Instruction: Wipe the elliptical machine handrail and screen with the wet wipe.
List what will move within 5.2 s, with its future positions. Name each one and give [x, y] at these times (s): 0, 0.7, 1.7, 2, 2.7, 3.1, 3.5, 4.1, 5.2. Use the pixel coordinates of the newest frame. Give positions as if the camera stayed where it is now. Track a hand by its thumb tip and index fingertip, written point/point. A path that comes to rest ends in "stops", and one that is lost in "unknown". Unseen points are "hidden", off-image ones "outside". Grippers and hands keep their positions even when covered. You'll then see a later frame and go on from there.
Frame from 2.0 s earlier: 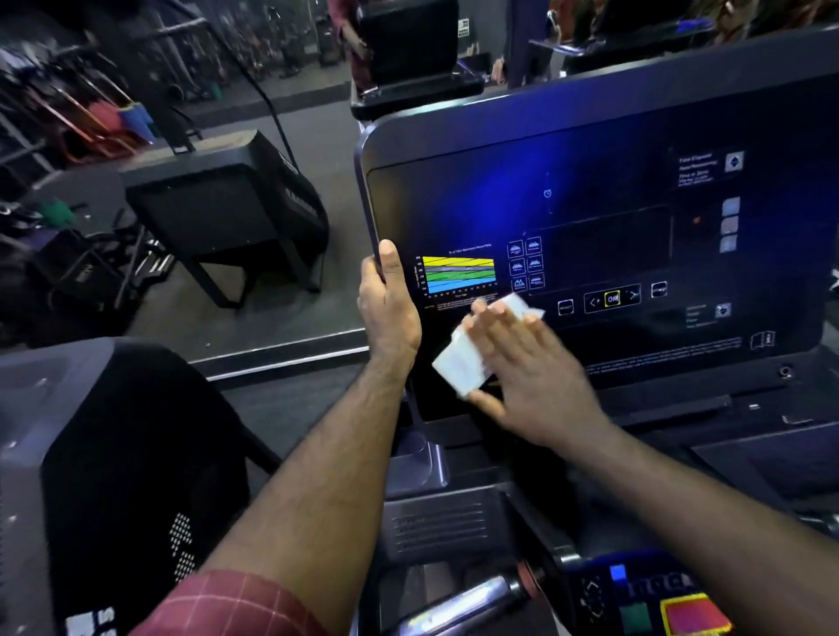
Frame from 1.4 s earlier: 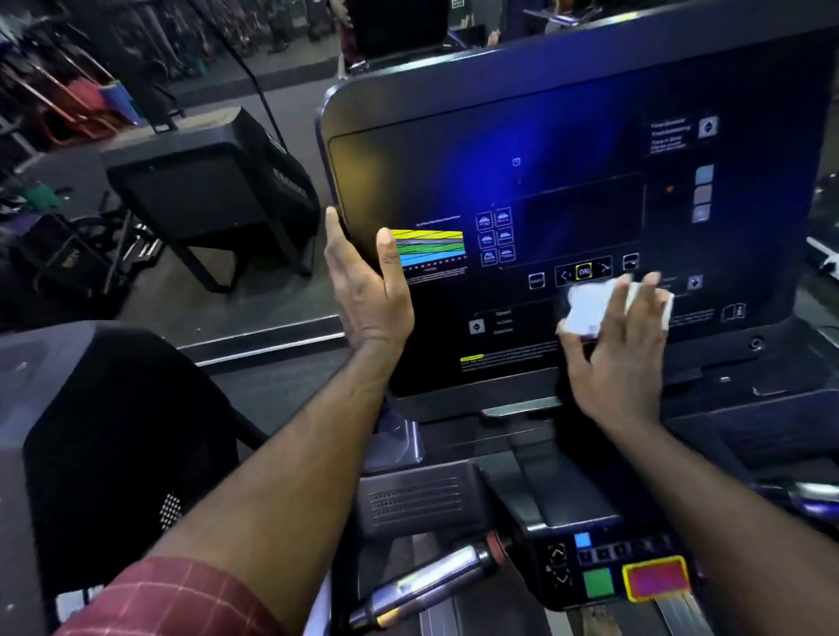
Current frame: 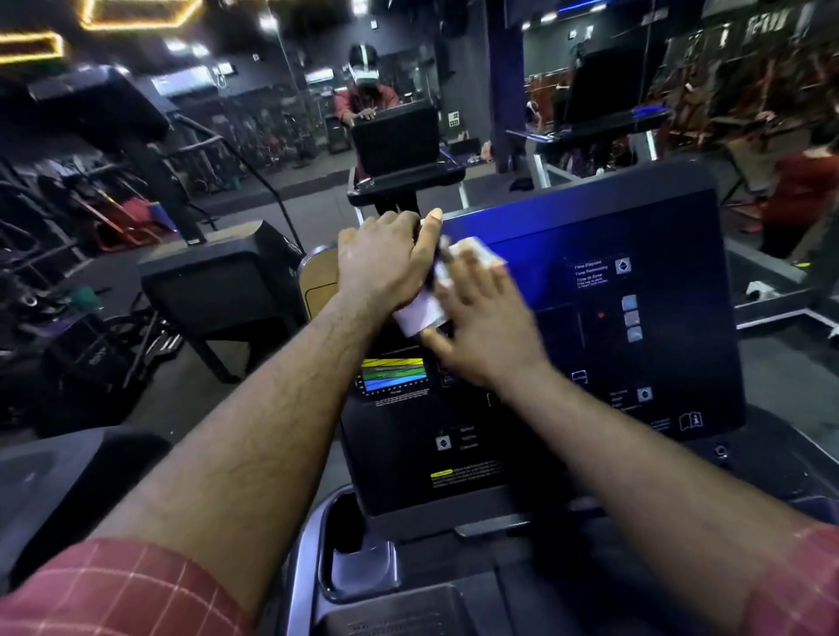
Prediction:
white wet wipe: [446, 286] [520, 249] [630, 344] [462, 403] [505, 462] [577, 614] outside outside hidden
left hand: [431, 214]/[415, 241] [432, 218]/[427, 222] [427, 370]/[407, 314] [377, 389]/[320, 362] [388, 454]/[339, 453] [517, 631]/[491, 598] outside outside unknown
right hand: [428, 326]/[439, 263] [501, 285]/[525, 215] [589, 362]/[642, 324] [436, 440]/[451, 381] [492, 494]/[513, 459] [576, 594]/outside outside outside unknown

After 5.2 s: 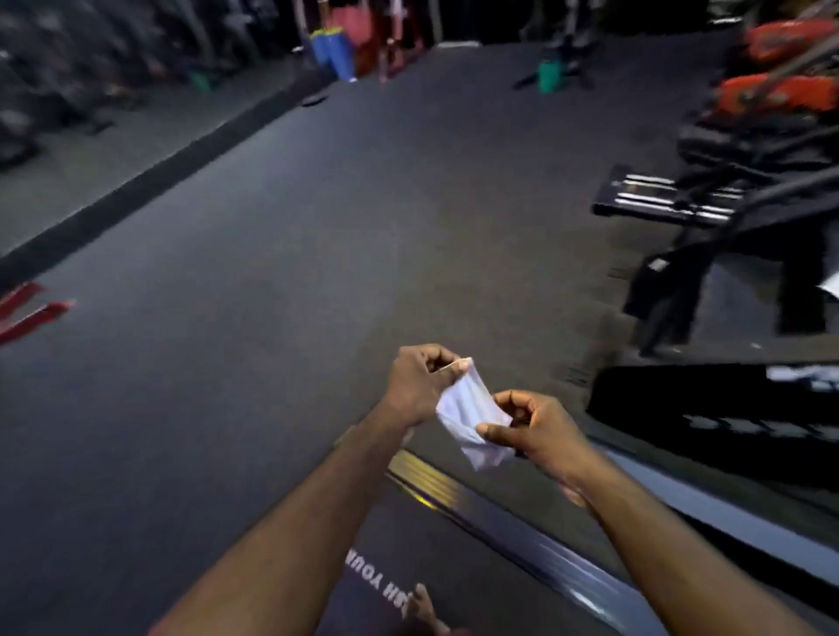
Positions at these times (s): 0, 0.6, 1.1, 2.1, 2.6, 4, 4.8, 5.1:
white wet wipe: [472, 414] [161, 425] [129, 367] [139, 268] [279, 206] [560, 37] outside outside
left hand: [465, 367]/[463, 371] [140, 384]/[147, 394] [138, 387]/[124, 372] [119, 253]/[122, 261] [271, 208]/[271, 206] [531, 22]/[535, 27] outside outside
right hand: [475, 433]/[480, 416] [148, 420]/[175, 430] [127, 364]/[136, 366] [139, 279]/[154, 278] [277, 208]/[282, 207] [557, 37]/[563, 38] outside outside

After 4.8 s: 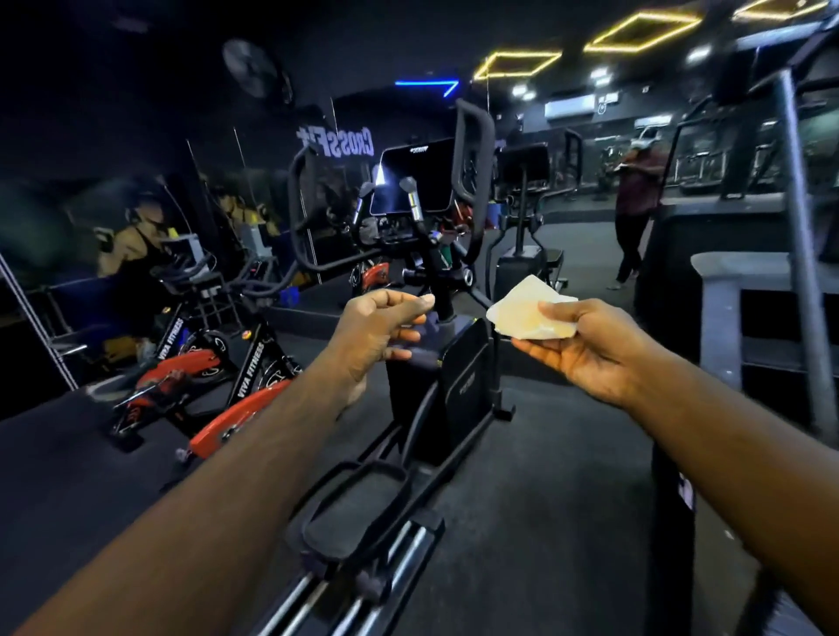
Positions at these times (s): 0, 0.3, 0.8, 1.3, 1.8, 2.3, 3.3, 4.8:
white wet wipe: [530, 309] [479, 237] [462, 183] [470, 121] [451, 115] [452, 116] [456, 112] [449, 105]
left hand: [427, 298]/[423, 309] [410, 238]/[407, 249] [418, 177]/[416, 184] [458, 148]/[456, 151] [474, 137]/[471, 133] stops
right hand: [539, 316]/[535, 310] [485, 240]/[486, 238] [464, 186]/[466, 182] [477, 122]/[474, 120] [462, 103]/[454, 111] [453, 105]/[454, 110] [470, 124]/[457, 118] [465, 112]/[452, 105]

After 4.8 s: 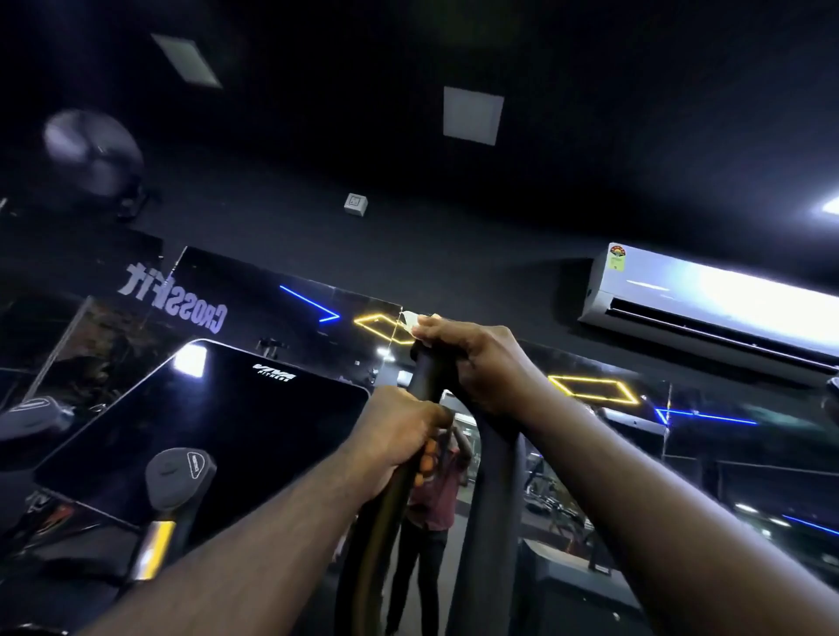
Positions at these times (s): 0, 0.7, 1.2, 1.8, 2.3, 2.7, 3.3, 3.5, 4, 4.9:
white wet wipe: [413, 323] [435, 368] [444, 360] [486, 369] [498, 387] [508, 433] [498, 419] [483, 402] [467, 411] [460, 456]
left hand: [448, 422]/[439, 429] [429, 444]/[424, 451] [430, 443]/[415, 451] [425, 439]/[414, 444] [425, 441]/[421, 450] [426, 441]/[419, 447] [429, 401]/[426, 450] [420, 367]/[426, 446] [415, 362]/[421, 423] [416, 368]/[414, 443]
right hand: [444, 356]/[420, 326] [456, 382]/[426, 352] [476, 386]/[447, 382] [514, 399]/[488, 375] [489, 427]/[470, 395] [500, 463]/[488, 426] [508, 460]/[491, 419] [493, 478]/[478, 452] [488, 476]/[466, 428] [463, 503]/[456, 509]

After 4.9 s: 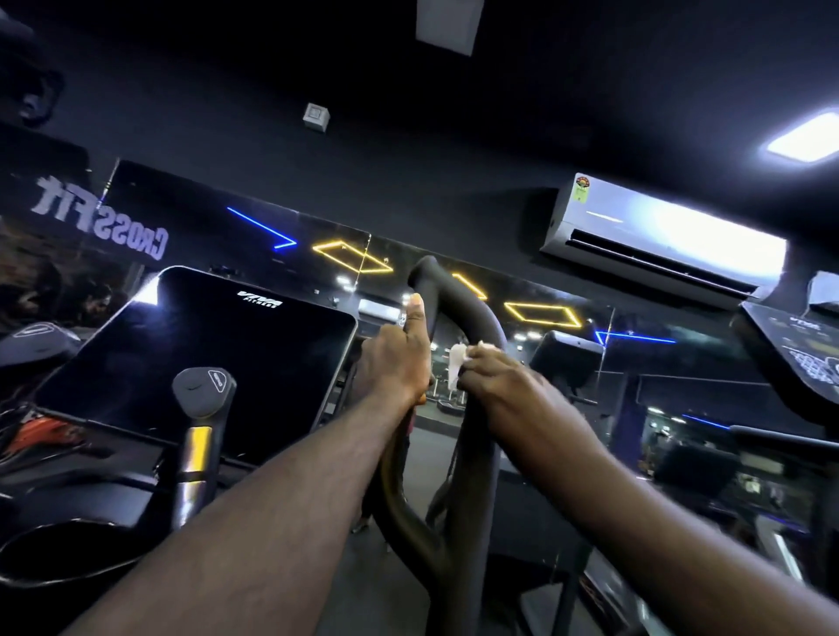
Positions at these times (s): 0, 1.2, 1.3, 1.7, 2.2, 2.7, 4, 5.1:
white wet wipe: [460, 363] [470, 372] [455, 434] [481, 435] [466, 546] [488, 457] [491, 328] [511, 388]
left hand: [419, 292]/[413, 357] [451, 299]/[419, 352] [443, 304]/[417, 354] [445, 335]/[411, 357] [421, 366]/[406, 366] [411, 370]/[402, 375] [410, 368]/[401, 371] [447, 342]/[411, 372]
right hand: [465, 398]/[455, 404] [488, 410]/[472, 391] [464, 485]/[446, 467] [500, 491]/[479, 446] [507, 594]/[462, 550] [530, 475]/[497, 448] [488, 334]/[486, 311] [497, 423]/[523, 382]

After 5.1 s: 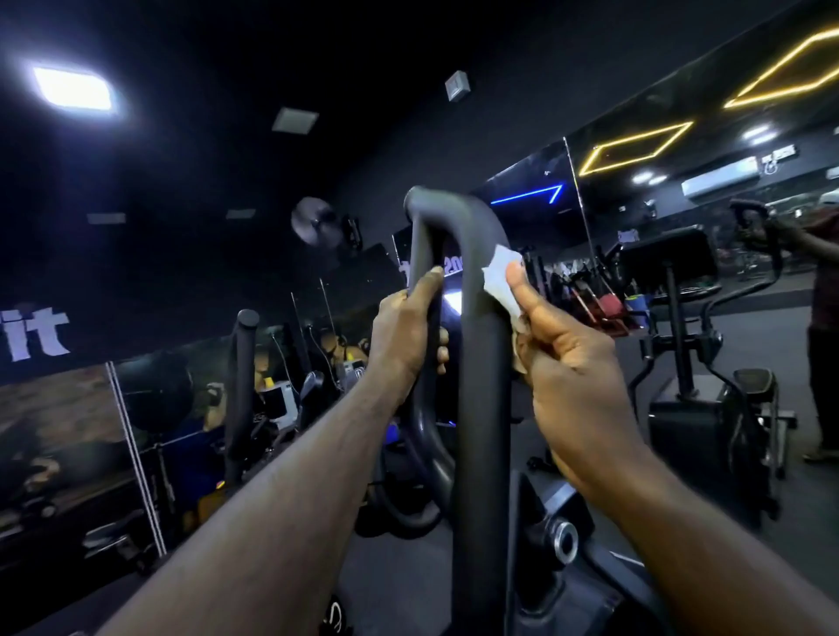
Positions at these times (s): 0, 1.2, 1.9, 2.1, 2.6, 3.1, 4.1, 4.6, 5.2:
white wet wipe: [503, 282] [467, 564] [437, 537] [435, 626] [538, 576] [441, 556] [358, 454] [396, 346] [396, 297]
left hand: [443, 267]/[449, 312] [423, 323]/[440, 347] [440, 372]/[429, 349] [443, 376]/[431, 353] [442, 380]/[431, 363] [441, 386]/[432, 373] [385, 401]/[414, 404] [399, 355]/[398, 362] [393, 351]/[391, 366]
right hand: [521, 331]/[509, 268] [498, 625]/[466, 572] [455, 599]/[441, 543] outside/[451, 629] [533, 611]/[507, 579] [509, 553]/[455, 535] [362, 442]/[359, 427] [388, 333]/[393, 313] [393, 302]/[398, 279]

